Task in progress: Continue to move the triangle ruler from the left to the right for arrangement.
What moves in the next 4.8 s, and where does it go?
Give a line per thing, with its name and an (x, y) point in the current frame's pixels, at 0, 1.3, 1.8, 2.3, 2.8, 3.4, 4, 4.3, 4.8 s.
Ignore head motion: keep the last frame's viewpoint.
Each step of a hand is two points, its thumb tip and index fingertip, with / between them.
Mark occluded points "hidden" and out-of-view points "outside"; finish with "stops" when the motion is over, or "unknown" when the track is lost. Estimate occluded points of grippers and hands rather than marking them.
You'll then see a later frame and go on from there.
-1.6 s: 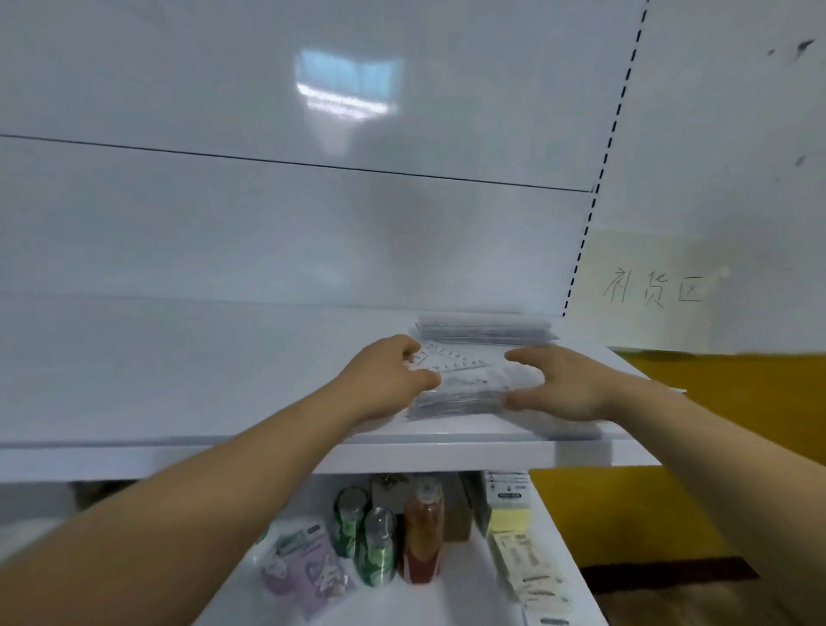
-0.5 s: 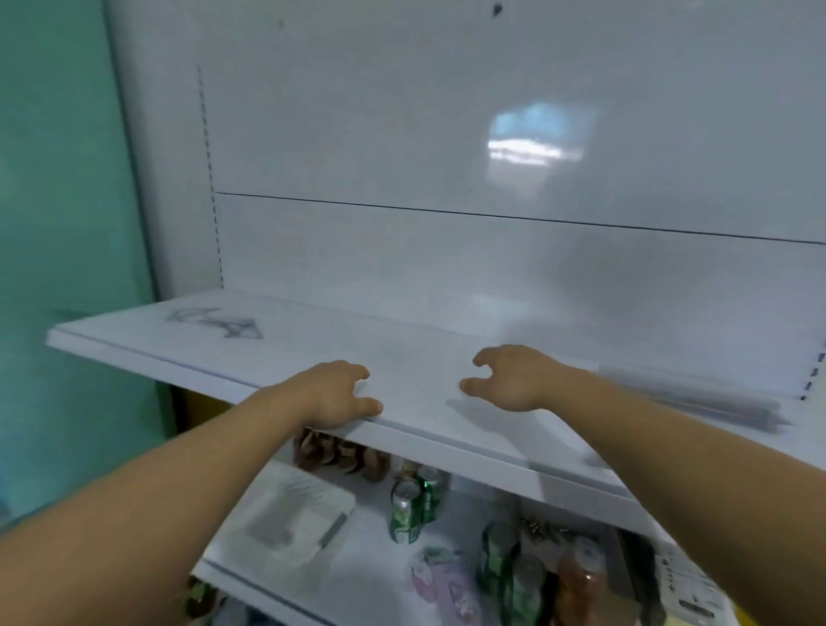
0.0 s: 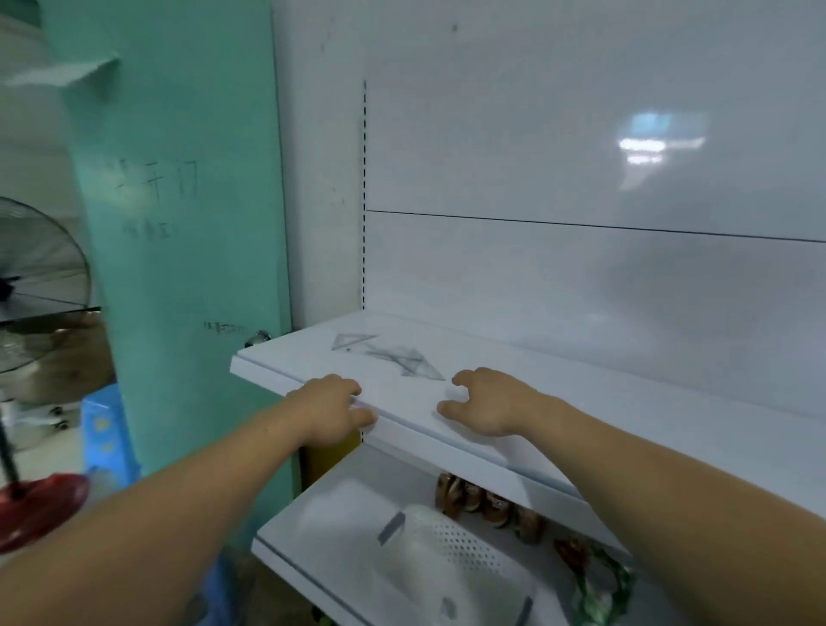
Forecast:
clear long triangle ruler: (403, 359) (378, 353) (378, 357) (361, 326) (351, 296) (514, 378) outside outside outside
clear triangle ruler: (421, 368) (407, 354) (408, 353) (412, 334) (410, 284) (593, 380) outside outside outside
left hand: (376, 410)/(359, 386) (362, 346)/(366, 339) (365, 344)/(370, 333) (341, 321)/(355, 314) (342, 309)/(339, 277) (476, 379)/(492, 326) outside outside outside
right hand: (436, 402)/(452, 375) (405, 335)/(405, 335) (413, 337)/(413, 340) (401, 332)/(424, 315) (399, 292)/(419, 263) (568, 390)/(617, 351) outside outside outside

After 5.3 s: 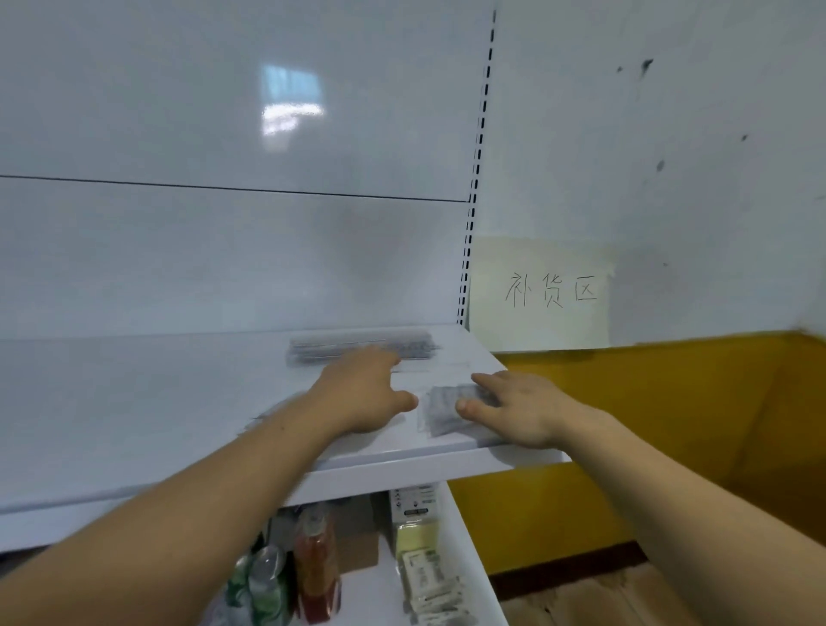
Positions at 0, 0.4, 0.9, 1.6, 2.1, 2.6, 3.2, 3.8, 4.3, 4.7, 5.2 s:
clear long triangle ruler: (419, 377) (439, 378) (487, 395) hidden hidden hidden hidden hidden hidden hidden hidden
clear isosceles triangle ruler: outside outside outside outside outside outside outside outside outside outside (6, 451)
stack of long triangle rulers: (458, 410) (458, 410) (495, 403) (485, 400) stops
left hand: (421, 394)/(402, 351) (427, 384)/(405, 344) (490, 410)/(460, 361) (395, 369)/(374, 330) outside outside outside outside outside outside outside
right hand: (453, 400)/(471, 373) (468, 408)/(486, 341) (487, 415)/(511, 348) (436, 355)/(440, 311) outside outside outside outside outside outside outside/(57, 401)

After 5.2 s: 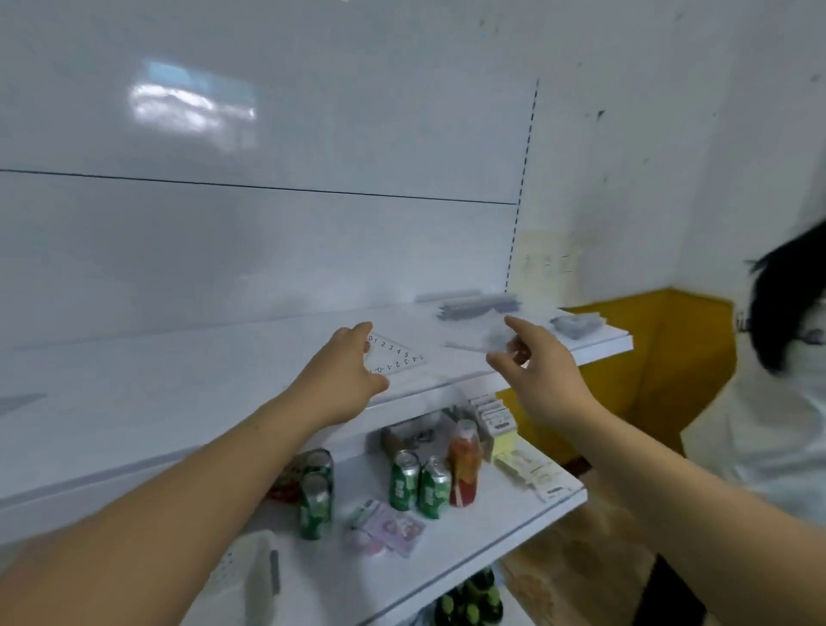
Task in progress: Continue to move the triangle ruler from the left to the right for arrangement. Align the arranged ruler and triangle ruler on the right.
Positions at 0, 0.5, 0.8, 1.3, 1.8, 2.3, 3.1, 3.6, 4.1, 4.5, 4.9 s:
clear isosceles triangle ruler: (388, 355) (462, 330) (472, 311) (514, 321) (516, 327) hidden hidden hidden hidden hidden hidden
clear isosceles triangle ruler: (484, 336) (532, 328) (506, 332) hidden hidden hidden hidden hidden hidden hidden hidden
clear long triangle ruler: (15, 403) (15, 403) (15, 403) (15, 403) (15, 403) (15, 403) outside outside (84, 471) (252, 396) (486, 373)
left hand: (387, 376)/(372, 317) (465, 341)/(444, 314) (474, 321)/(455, 302) (518, 329)/(497, 317) (521, 333)/(492, 314) (289, 395)/(241, 375) outside outside outside (192, 441)/(174, 385) (478, 394)/(447, 358)
right hand: (489, 346)/(504, 309) (540, 329)/(541, 305) (513, 327)/(505, 314) (538, 349)/(531, 308) (539, 332)/(524, 304) (375, 339)/(361, 313) outside outside (8, 494)/(26, 483) (234, 413)/(233, 386) (519, 375)/(517, 331)

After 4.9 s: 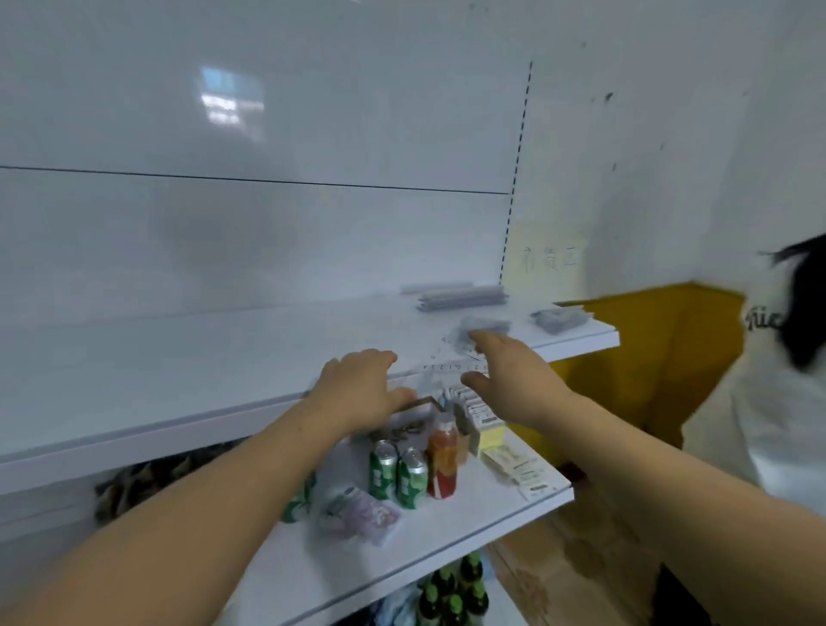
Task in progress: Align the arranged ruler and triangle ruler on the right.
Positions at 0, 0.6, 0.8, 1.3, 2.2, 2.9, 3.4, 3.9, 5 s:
clear long triangle ruler: (452, 367) (516, 330) (524, 317) (537, 321) hidden hidden hidden hidden hidden
left hand: (418, 386)/(397, 349) (457, 355)/(434, 334) (458, 351)/(431, 340) (468, 349)/(434, 332) (494, 348)/(458, 307) (469, 334)/(455, 321) (469, 337)/(456, 321) (463, 336)/(456, 324) (470, 331)/(455, 314)
right hand: (461, 368)/(467, 324) (522, 333)/(525, 307) (537, 319)/(536, 298) (563, 314)/(550, 304) (491, 339)/(471, 304) (490, 335)/(478, 312) (495, 324)/(483, 313) (494, 327)/(481, 314) (498, 321)/(484, 291)

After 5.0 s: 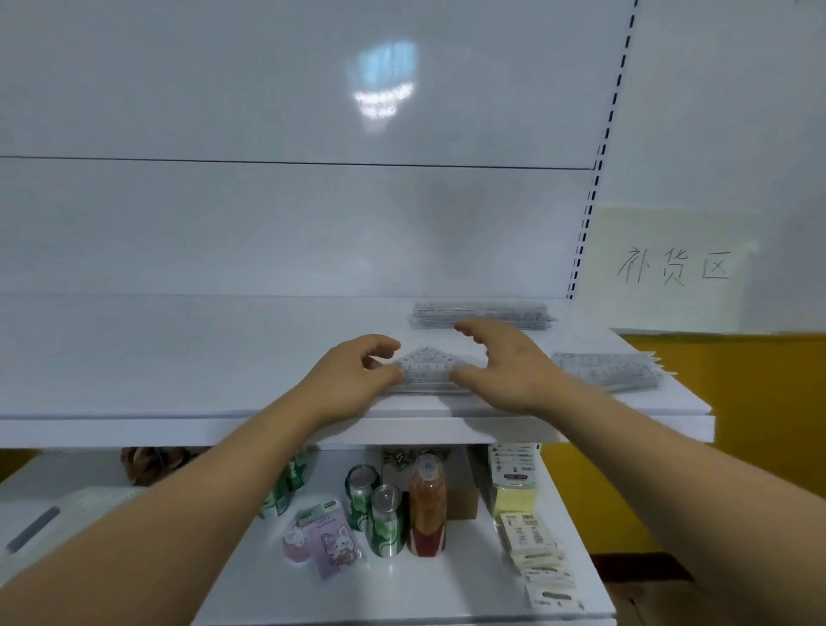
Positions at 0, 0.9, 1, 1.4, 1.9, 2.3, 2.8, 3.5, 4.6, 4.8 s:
stack of long triangle rulers: (607, 370) (642, 371) (643, 371) (641, 372) (628, 374) (617, 376) (607, 376) (594, 375) (600, 393) (600, 393)
left hand: (405, 368)/(403, 340) (604, 381)/(571, 345) (600, 370)/(570, 341) (595, 391)/(569, 339) (593, 386)/(559, 344) (581, 390)/(558, 346) (582, 375)/(563, 353) (585, 381)/(555, 347) (445, 332)/(442, 312) (441, 327)/(438, 314)
right hand: (449, 363)/(452, 313) (618, 385)/(595, 343) (616, 384)/(591, 343) (634, 390)/(604, 346) (636, 390)/(640, 384) (645, 389)/(650, 386) (631, 378)/(638, 383) (641, 386)/(651, 387) (529, 331)/(510, 308) (527, 329)/(516, 311)

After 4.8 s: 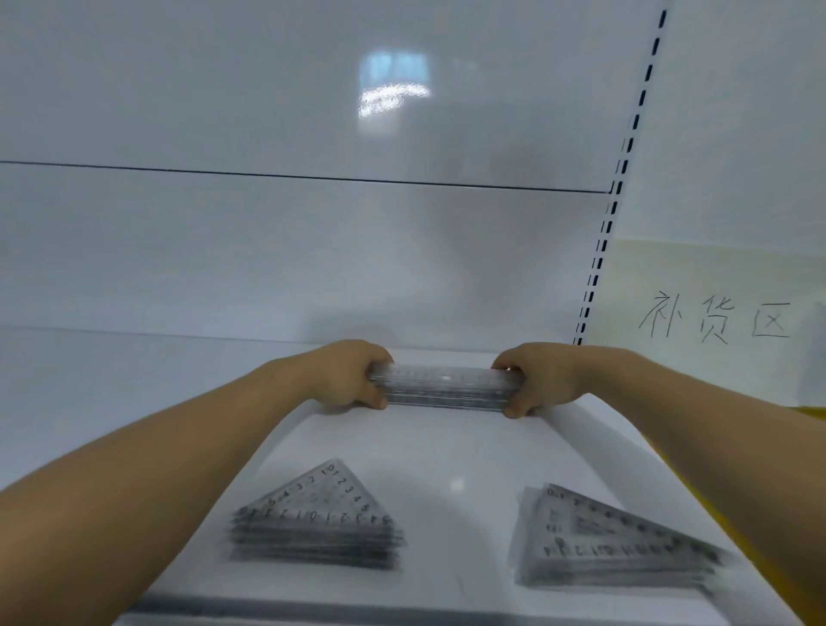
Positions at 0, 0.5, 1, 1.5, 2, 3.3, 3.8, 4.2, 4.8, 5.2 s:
left hand: (387, 402)/(387, 381) (393, 400)/(397, 367) (389, 405)/(398, 371) (393, 399)/(395, 366) (377, 393)/(388, 370) (394, 387)/(389, 365) (371, 399)/(381, 376) (383, 386)/(384, 370) (370, 382)/(356, 340) (307, 499)/(304, 419)
right hand: (505, 412)/(495, 381) (505, 408)/(492, 381) (516, 413)/(499, 388) (494, 412)/(500, 391) (505, 410)/(500, 383) (486, 387)/(490, 381) (511, 406)/(504, 391) (484, 379)/(488, 375) (445, 349)/(452, 326) (345, 454)/(362, 387)

